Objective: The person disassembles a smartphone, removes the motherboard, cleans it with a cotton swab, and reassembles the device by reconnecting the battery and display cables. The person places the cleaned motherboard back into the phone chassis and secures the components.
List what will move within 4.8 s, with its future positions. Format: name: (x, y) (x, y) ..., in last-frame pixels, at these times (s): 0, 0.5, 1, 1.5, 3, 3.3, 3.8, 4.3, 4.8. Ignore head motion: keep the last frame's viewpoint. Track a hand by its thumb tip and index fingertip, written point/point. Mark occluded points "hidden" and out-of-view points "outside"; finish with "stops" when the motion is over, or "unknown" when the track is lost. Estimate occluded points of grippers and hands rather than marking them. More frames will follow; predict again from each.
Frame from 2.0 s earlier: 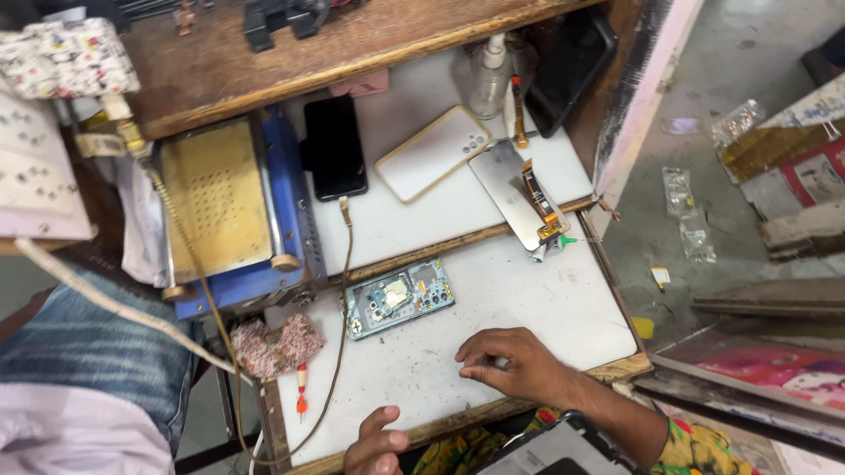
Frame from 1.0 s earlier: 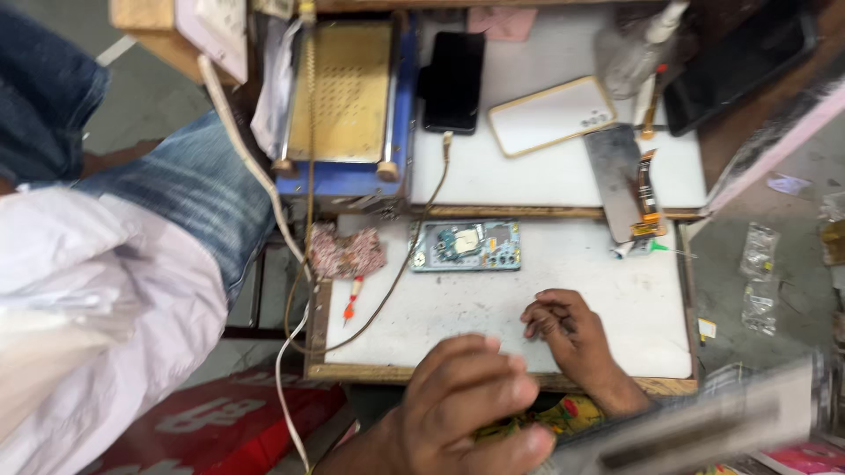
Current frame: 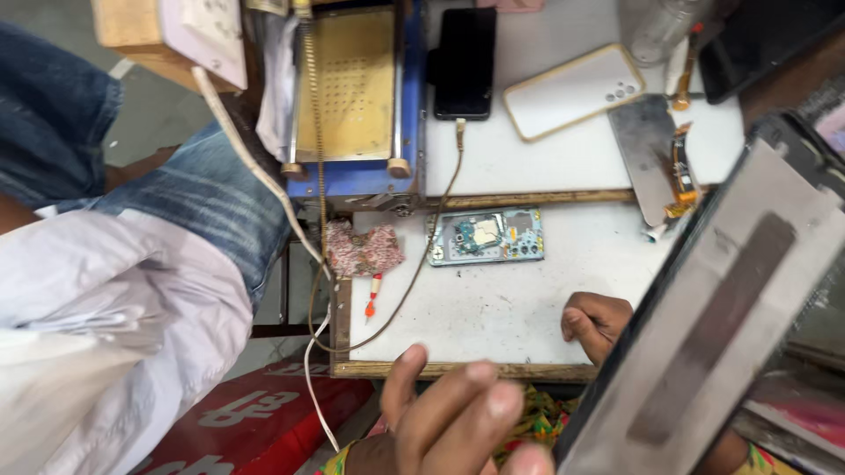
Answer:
grey phone midframe with black rim: (713, 317) (604, 436) (571, 369) (732, 418) (534, 317) stops
phone display panel with orange flex cable: (652, 158) (652, 158) (652, 158) (652, 158) (652, 158) (572, 252) (496, 387) (533, 385) (534, 338)
left hand: (539, 438)/(519, 419) (416, 384)/(408, 372) (575, 431)/(505, 366) outside (497, 350)/(470, 292) (510, 377)/(495, 328) (476, 419)/(522, 349) (517, 426)/(548, 358) (515, 375)/(550, 323)
right hand: (565, 315)/(571, 329) (563, 315)/(562, 327) (560, 306)/(545, 295) (543, 311)/(533, 321) (632, 243)/(698, 179) (591, 328)/(666, 266) (618, 374)/(623, 321) (552, 378)/(535, 323) outside/(486, 424)

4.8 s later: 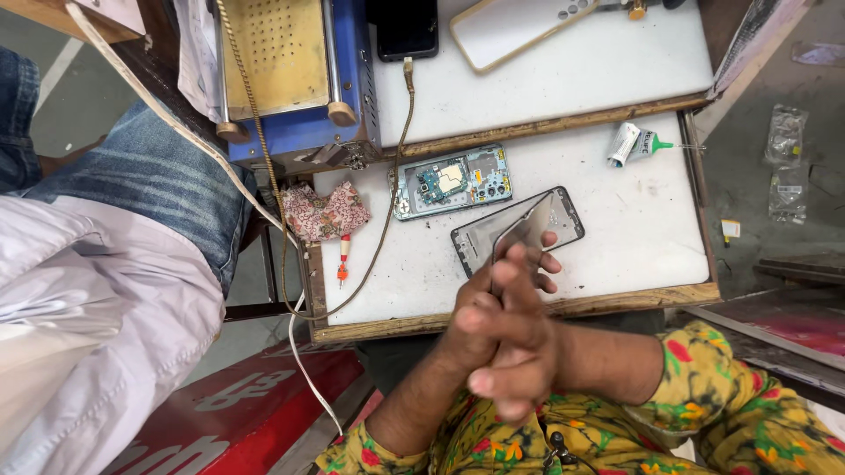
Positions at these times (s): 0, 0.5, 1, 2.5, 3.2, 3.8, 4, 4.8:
grey phone midframe with black rim: (495, 237) (495, 237) (495, 237) (582, 160) (554, 152) (543, 158) (541, 168) (545, 184)
phone display panel with orange flex cable: (520, 240) (535, 290) (413, 271) (411, 255) (456, 230) (477, 235) (485, 220) (500, 196)
left hand: (502, 287)/(540, 232) (513, 339)/(540, 274) (390, 276)/(423, 247) (393, 264)/(413, 222) (483, 275)/(444, 221) (506, 283)/(461, 224) (506, 266)/(462, 206) (515, 224)/(467, 177)
right hand: (499, 393)/(471, 337) (572, 283)/(548, 216) (610, 230)/(613, 192) (658, 136)/(581, 112) (620, 158)/(556, 129) (605, 184)/(566, 122) (597, 194)/(562, 127) (568, 208)/(546, 142)

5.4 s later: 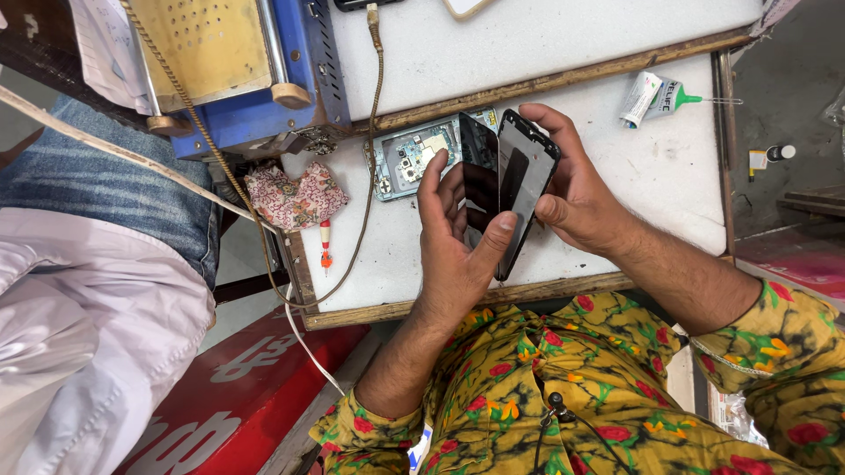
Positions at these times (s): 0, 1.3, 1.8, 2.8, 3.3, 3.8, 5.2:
grey phone midframe with black rim: (523, 189) (542, 184) (523, 196) (535, 194) (534, 190) (481, 186) (482, 208)
phone display panel with orange flex cable: (481, 185) (519, 188) (517, 196) (534, 194) (532, 191) (476, 179) (483, 211)
left hand: (508, 216)/(439, 155) (544, 246)/(487, 171) (549, 256)/(515, 188) (556, 257)/(532, 196) (560, 259)/(530, 189) (452, 243)/(394, 193) (436, 250)/(425, 232)
right hand: (549, 206)/(529, 108) (551, 216)/(526, 114) (557, 226)/(530, 123) (577, 226)/(535, 131) (572, 223)/(532, 126) (537, 155)/(526, 114) (506, 200)/(522, 157)

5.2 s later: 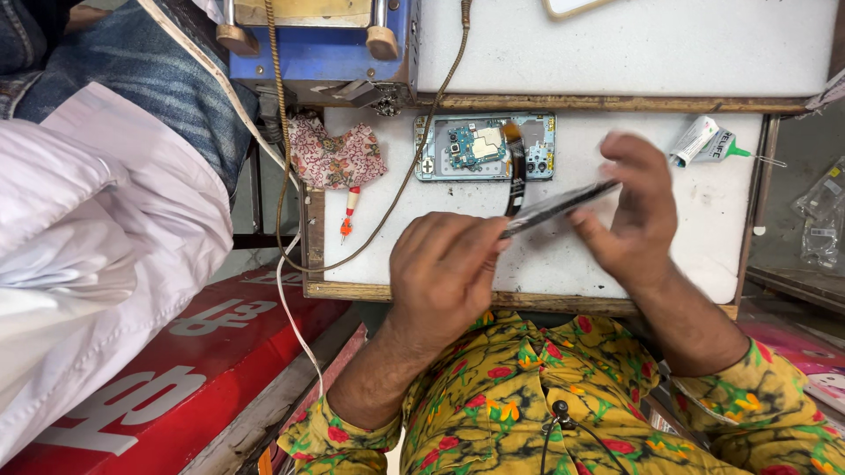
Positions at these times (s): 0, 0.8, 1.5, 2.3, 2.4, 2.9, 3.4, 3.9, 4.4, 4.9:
grey phone midframe with black rim: (557, 210) (556, 220) (559, 234) (576, 229) (563, 235) (551, 240) (549, 234) stops
phone display panel with orange flex cable: (557, 212) (556, 222) (585, 222) (597, 237) (576, 251) (557, 247) stops
left hand: (503, 241)/(502, 220) (553, 231)/(543, 214) (570, 292)/(593, 274) (568, 333)/(557, 284) (557, 309)/(551, 277) (541, 306)/(547, 287) (536, 304)/(542, 285) (537, 300)/(541, 285) (537, 300)/(541, 278) (532, 295)/(538, 275)
right hand: (573, 208)/(607, 169) (576, 232)/(583, 207) (591, 259)/(609, 226) (598, 251)/(611, 257) (588, 259)/(594, 263) (573, 259)/(580, 263) (571, 258)/(578, 260) stops

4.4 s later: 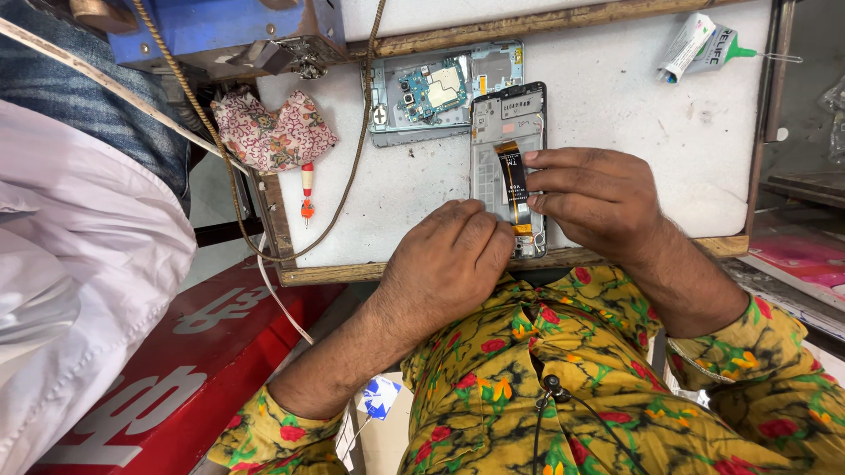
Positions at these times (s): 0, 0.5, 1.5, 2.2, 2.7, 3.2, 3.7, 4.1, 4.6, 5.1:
grey phone midframe with black rim: (508, 172) (509, 174) (552, 213) (572, 248) (533, 205) (551, 179) (549, 210) (546, 207) (529, 189) (514, 181)
phone display panel with orange flex cable: (514, 185) (512, 187) (570, 198) (569, 249) (560, 209) (570, 203) (534, 227) (548, 227) (538, 211) (503, 202)
left hand: (501, 251)/(501, 228) (496, 247)/(498, 225) (523, 258)/(533, 239) (546, 258)/(537, 236) (528, 291)/(534, 296) (477, 243)/(479, 211) (501, 217)/(497, 189) (504, 223)/(504, 191) (501, 190)/(510, 169) (492, 163)/(493, 146)
right hand: (534, 197)/(542, 201) (531, 196)/(542, 202) (579, 251)/(610, 213) (566, 251)/(579, 226) (623, 343)/(618, 250) (582, 173)/(560, 146) (575, 209)/(561, 185) (584, 183)/(576, 160) (569, 138)/(557, 114) (567, 161)/(576, 118)

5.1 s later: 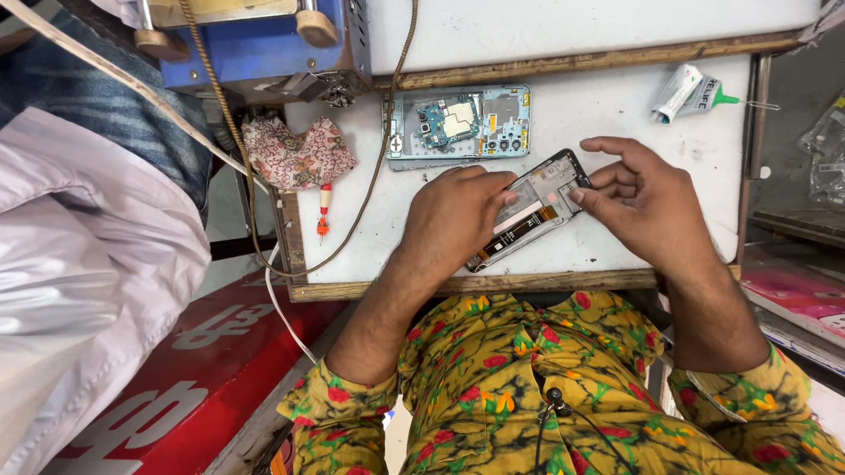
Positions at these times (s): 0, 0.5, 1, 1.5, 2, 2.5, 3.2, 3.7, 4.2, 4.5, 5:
grey phone midframe with black rim: (531, 210) (523, 212) (524, 217) (520, 223) stops
teal phone motherboard: (449, 121) (449, 121) (449, 121) (449, 121) (449, 121) (449, 121) (475, 133) (493, 144) (510, 139) (508, 140) (522, 129)
left hand: (510, 193)/(511, 177) (387, 235)/(399, 235) (481, 262)/(477, 232) (471, 267)/(472, 238) (477, 275)/(464, 242) (465, 160)/(430, 112) (476, 163)/(448, 116) (465, 134)/(475, 112) (477, 151)/(481, 125) (473, 143)/(481, 133) (499, 152)/(493, 136)
right hand: (579, 193)/(588, 153) (580, 202)/(594, 163) (587, 210)/(591, 193) (587, 231)/(577, 213) (577, 230)/(570, 207) (598, 230)/(594, 219) (599, 226)/(592, 214) (511, 140)/(498, 105) (527, 141)/(518, 101) (524, 146)/(516, 116) (535, 135)/(531, 108)

